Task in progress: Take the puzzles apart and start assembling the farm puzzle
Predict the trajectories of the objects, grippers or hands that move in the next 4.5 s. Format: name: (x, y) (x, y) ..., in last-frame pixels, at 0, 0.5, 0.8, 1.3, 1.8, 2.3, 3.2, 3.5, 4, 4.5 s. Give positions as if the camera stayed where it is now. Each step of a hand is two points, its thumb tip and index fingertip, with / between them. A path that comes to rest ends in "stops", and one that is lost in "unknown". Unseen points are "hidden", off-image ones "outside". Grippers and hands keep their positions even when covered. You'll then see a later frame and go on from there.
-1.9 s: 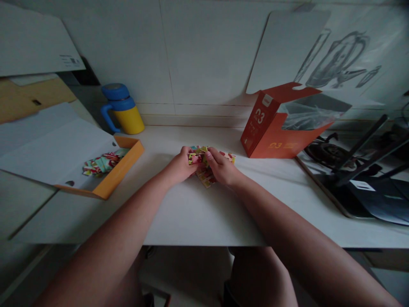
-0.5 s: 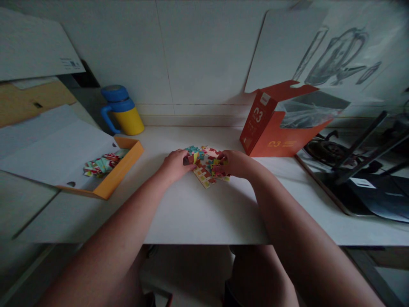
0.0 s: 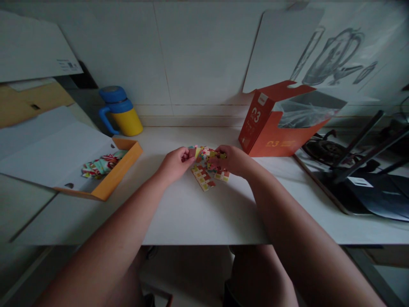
bunch of red and yellow puzzle pieces: (207, 163) (203, 164) (208, 163) (207, 164) (206, 160) (214, 157) (204, 160) (205, 158) stops
left hand: (195, 159)/(191, 159) (201, 161)/(197, 146) (203, 176)/(195, 162) (201, 179)/(195, 167) (200, 160)/(199, 155) (204, 194)/(201, 175) (201, 164)/(198, 159) (192, 153)/(190, 154) (193, 160)/(190, 156) (192, 156)/(193, 154)
right hand: (211, 161)/(215, 160) (204, 149)/(205, 157) (210, 149)/(214, 154) (210, 152)/(216, 158) (201, 155)/(206, 155) (212, 143)/(214, 152) (201, 157)/(203, 162) (205, 155)/(208, 160) (207, 154)/(212, 159) (205, 149)/(202, 154)

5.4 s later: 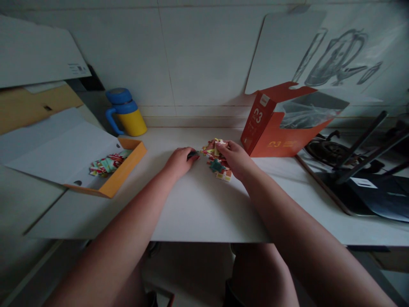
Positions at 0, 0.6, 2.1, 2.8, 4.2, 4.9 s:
bunch of red and yellow puzzle pieces: (215, 153) (206, 155) (215, 157) (203, 158) (217, 161) (218, 160)
left hand: (197, 156)/(197, 154) (200, 147)/(204, 152) (199, 168)/(194, 165) (203, 170)/(198, 155) (208, 177)/(210, 164) (212, 175)/(215, 159)
right hand: (216, 142)/(217, 145) (204, 152)/(205, 150) (212, 148)/(217, 149) (199, 163)/(201, 156) (212, 160)/(223, 166) (214, 149)/(221, 156)

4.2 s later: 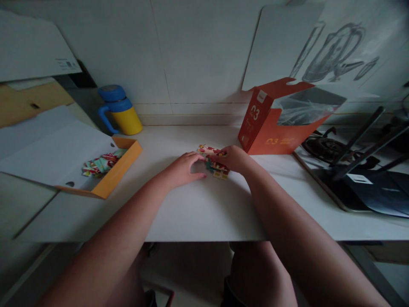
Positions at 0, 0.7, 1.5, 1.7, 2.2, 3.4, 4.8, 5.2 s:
bunch of red and yellow puzzle pieces: (213, 159) (215, 159) (203, 160) (204, 160) (221, 155) (206, 166) (204, 161) (204, 162)
left hand: (205, 176)/(207, 162) (209, 174)/(211, 158) (197, 163)/(197, 153) (195, 165)/(200, 156) (191, 156)/(190, 153) (185, 169)/(179, 158) (192, 154)/(192, 150) (202, 160)/(203, 156)
right hand: (209, 158)/(220, 164) (211, 147)/(218, 154) (197, 149)/(200, 156) (198, 151)/(201, 161) (219, 139)/(225, 151) (201, 160)/(212, 167) (205, 144)/(209, 157) (203, 143)/(208, 154)

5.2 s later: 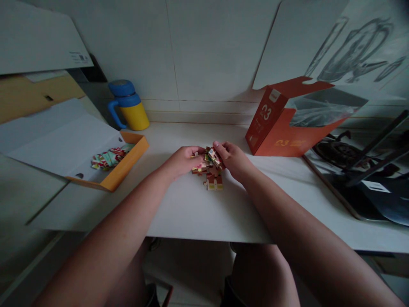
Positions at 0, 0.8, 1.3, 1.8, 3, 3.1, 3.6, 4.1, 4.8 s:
left hand: (209, 158)/(210, 155) (211, 150)/(211, 142) (204, 145)/(205, 146) (205, 146)/(206, 146) (199, 167)/(197, 162) (198, 164)/(199, 160) (203, 151)/(205, 150) (204, 145)/(210, 148) (207, 172)/(202, 159)
right hand: (212, 141)/(215, 152) (214, 140)/(211, 150) (201, 159)/(203, 155) (203, 164)/(204, 152) (211, 173)/(209, 164) (210, 174)/(209, 160) (208, 171)/(210, 159) (208, 166)/(213, 157) (210, 156)/(215, 160)

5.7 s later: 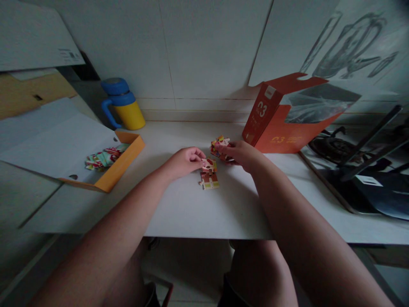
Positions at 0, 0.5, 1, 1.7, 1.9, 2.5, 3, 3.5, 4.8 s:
bunch of red and yellow puzzle pieces: (220, 148) (220, 150) (218, 148) (211, 151) (212, 151) (217, 147) (207, 159) (209, 158) (224, 132)
left hand: (207, 163)/(204, 160) (209, 180)/(205, 168) (207, 167)/(203, 162) (203, 160)/(209, 152) (204, 158)/(210, 153) (202, 183)/(199, 172) (197, 163)/(198, 156) (182, 147)/(183, 144) (201, 154)/(199, 162)
right hand: (212, 145)/(218, 153) (211, 147)/(217, 156) (212, 145)/(215, 151) (208, 155)/(208, 150) (207, 157)/(209, 150) (210, 146)/(213, 147) (205, 170)/(208, 156) (204, 166)/(208, 155) (217, 137)/(228, 126)

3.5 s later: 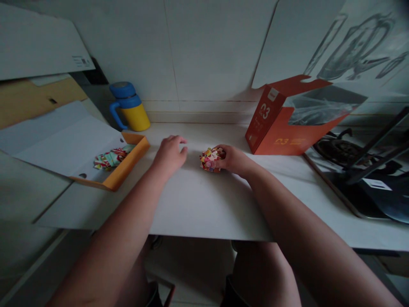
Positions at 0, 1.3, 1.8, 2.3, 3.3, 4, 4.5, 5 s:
orange cardboard box with white lid: (107, 158) (107, 158) (107, 158) (107, 158) (107, 158) (107, 158) (107, 158) (181, 160)
bunch of red and yellow puzzle pieces: (212, 159) (227, 134) (210, 147) (211, 144) (200, 156) (197, 160) (197, 160) (203, 163)
stack of green multicolored puzzle pieces: (111, 159) (111, 159) (194, 162) (206, 162) (187, 152) (194, 152) (195, 151) (201, 152)
left hand: (185, 148)/(187, 145) (204, 154)/(202, 163) (194, 157)/(180, 155) (215, 169)/(212, 155) (187, 161)/(192, 149) (202, 168)/(199, 153) (199, 169)/(196, 152) (204, 172)/(205, 153)
right hand: (207, 167)/(210, 156) (220, 139)/(231, 127) (205, 156)/(213, 139) (205, 144)/(216, 135) (195, 168)/(201, 150) (201, 162)/(201, 152) (203, 153)/(203, 149) (204, 145)/(203, 148)

